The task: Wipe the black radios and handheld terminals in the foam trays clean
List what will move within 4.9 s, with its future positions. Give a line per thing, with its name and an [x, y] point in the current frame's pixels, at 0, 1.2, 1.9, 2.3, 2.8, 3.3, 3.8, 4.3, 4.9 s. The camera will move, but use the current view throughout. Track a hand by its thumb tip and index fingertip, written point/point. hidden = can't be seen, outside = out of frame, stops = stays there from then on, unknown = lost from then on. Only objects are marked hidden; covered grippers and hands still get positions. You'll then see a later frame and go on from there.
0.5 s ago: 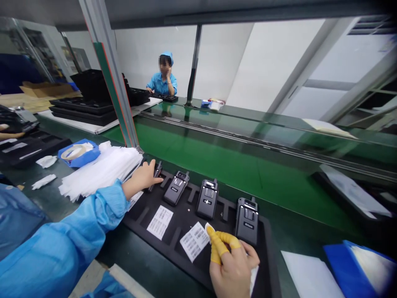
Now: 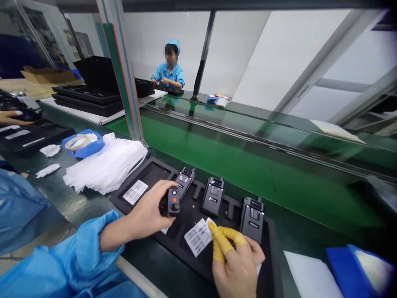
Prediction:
black handheld radio: [171, 201] [173, 226] [175, 227] [180, 229] [179, 226] [177, 225] [178, 226] [177, 224] [174, 224]
small white wiping cloth: [210, 222] [184, 213] [186, 215] [194, 220] [193, 217] [189, 214] [191, 215] [193, 214] [186, 211]
left hand: [169, 213]/[179, 188] [176, 235]/[187, 211] [178, 235]/[188, 212] [179, 236]/[190, 215] [178, 234]/[190, 213] [176, 233]/[187, 210] [175, 234]/[188, 211] [175, 232]/[186, 210] [177, 231]/[187, 210]
right hand: [224, 242]/[213, 237] [198, 234]/[182, 227] [200, 238]/[183, 232] [208, 243]/[193, 236] [206, 240]/[191, 232] [202, 235]/[187, 229] [205, 234]/[188, 228] [205, 231]/[191, 224] [201, 231]/[186, 223]

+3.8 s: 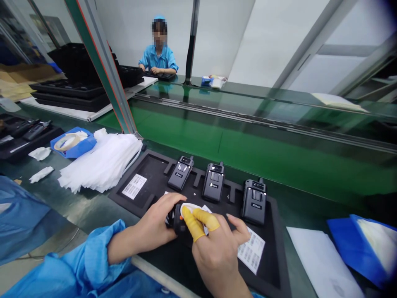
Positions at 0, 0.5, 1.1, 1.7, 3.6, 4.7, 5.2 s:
black handheld radio: [177, 219] [176, 217] [173, 217] [175, 220] [151, 168] stops
small white wiping cloth: [189, 207] [192, 206] [183, 203] [200, 218] [196, 179] [162, 151] [160, 161]
left hand: [175, 226]/[186, 202] [176, 225]/[185, 202] [178, 224]/[185, 201] [176, 225]/[184, 203] [148, 193]/[148, 191] [155, 199]/[155, 189] [156, 199]/[154, 189]
right hand: [205, 224]/[187, 220] [204, 221]/[190, 216] [201, 222]/[185, 216] [214, 235]/[202, 227] [206, 192]/[197, 186] [172, 152]/[164, 154] [168, 163]/[165, 167]

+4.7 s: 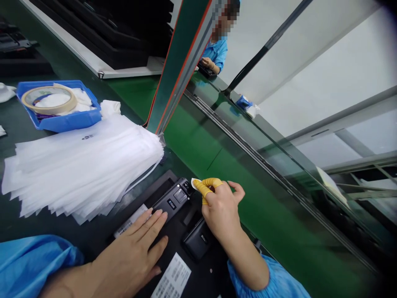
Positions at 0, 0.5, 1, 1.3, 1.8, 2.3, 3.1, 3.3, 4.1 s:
small white wiping cloth: [195, 182] [186, 194] [185, 180] [192, 188] [187, 179] [196, 184] [188, 180] [190, 185] [193, 187]
right hand: [212, 195]/[196, 187] [199, 208]/[191, 209] [196, 188]/[183, 188] [201, 196]/[188, 197] [199, 188]/[188, 189] [208, 192]/[197, 192] [200, 187]/[188, 190] [202, 194]/[188, 195] [208, 197]/[197, 198]

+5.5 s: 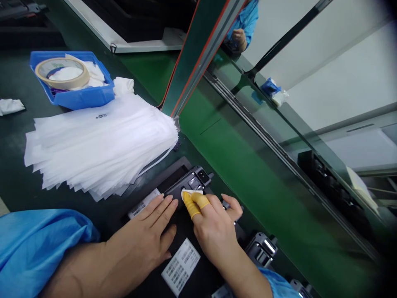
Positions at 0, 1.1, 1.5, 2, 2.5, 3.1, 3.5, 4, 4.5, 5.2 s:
small white wiping cloth: [189, 192] [202, 197] [210, 198] [207, 166] [207, 165] [211, 173] [212, 178] [259, 209] [236, 200] [238, 196]
left hand: [175, 249]/[174, 227] [173, 249]/[175, 227] [173, 250]/[176, 228] [180, 251]/[179, 228] [181, 251]/[178, 229] [186, 249]/[181, 229] [184, 248]/[181, 228] [184, 282]/[204, 271] [189, 291]/[206, 257] [192, 284]/[209, 260]
right hand: [199, 210]/[190, 214] [213, 215]/[202, 220] [225, 215]/[213, 217] [223, 177]/[209, 177] [217, 178]/[209, 187] [225, 185]/[210, 182] [225, 191]/[211, 190] [283, 234]/[266, 231] [247, 215]/[234, 216] [250, 212]/[240, 218]

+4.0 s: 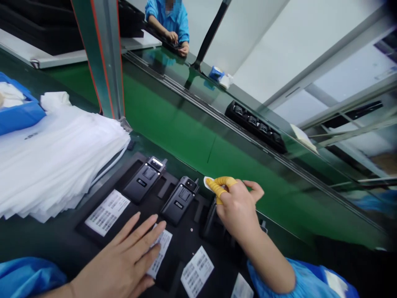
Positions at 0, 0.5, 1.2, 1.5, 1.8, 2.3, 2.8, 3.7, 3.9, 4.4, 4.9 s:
small white wiping cloth: [207, 180] [190, 180] [189, 176] [200, 184] [197, 180] [200, 186] [192, 175] [200, 183] [200, 190] [200, 183] [199, 182]
left hand: [149, 267]/[167, 250] [163, 274]/[176, 238] [164, 267]/[177, 240] [162, 267]/[177, 240] [162, 267]/[176, 240] [165, 267]/[176, 241] [166, 268]/[178, 240] [165, 269]/[176, 243] [162, 270]/[175, 243] [163, 271]/[175, 244] [167, 272]/[176, 243]
right hand: [225, 193]/[215, 196] [199, 189]/[191, 194] [199, 185]/[195, 194] [213, 197]/[204, 205] [210, 190]/[202, 197] [212, 197]/[204, 205] [201, 185]/[196, 193] [209, 195]/[201, 200] [214, 204]/[204, 209] [210, 195]/[203, 200] [208, 195]/[200, 198]

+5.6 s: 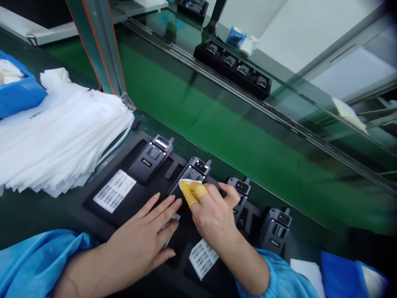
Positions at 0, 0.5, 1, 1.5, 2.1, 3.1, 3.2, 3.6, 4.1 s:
small white wiping cloth: [187, 181] [189, 182] [223, 173] [213, 168] [212, 177] [210, 162] [198, 158] [213, 168] [265, 182]
left hand: [177, 250]/[180, 223] [177, 250]/[180, 223] [176, 249]/[180, 224] [177, 247]/[181, 223] [172, 244]/[181, 224] [172, 244]/[180, 223] [170, 243]/[180, 222] [171, 243]/[182, 222] [206, 277]/[227, 258]
right hand: [196, 198]/[187, 201] [194, 200]/[186, 202] [238, 192]/[226, 192] [224, 182]/[214, 188] [227, 187]/[219, 192] [222, 179]/[210, 179] [208, 172]/[200, 175] [227, 184]/[215, 191] [288, 204]/[271, 201]

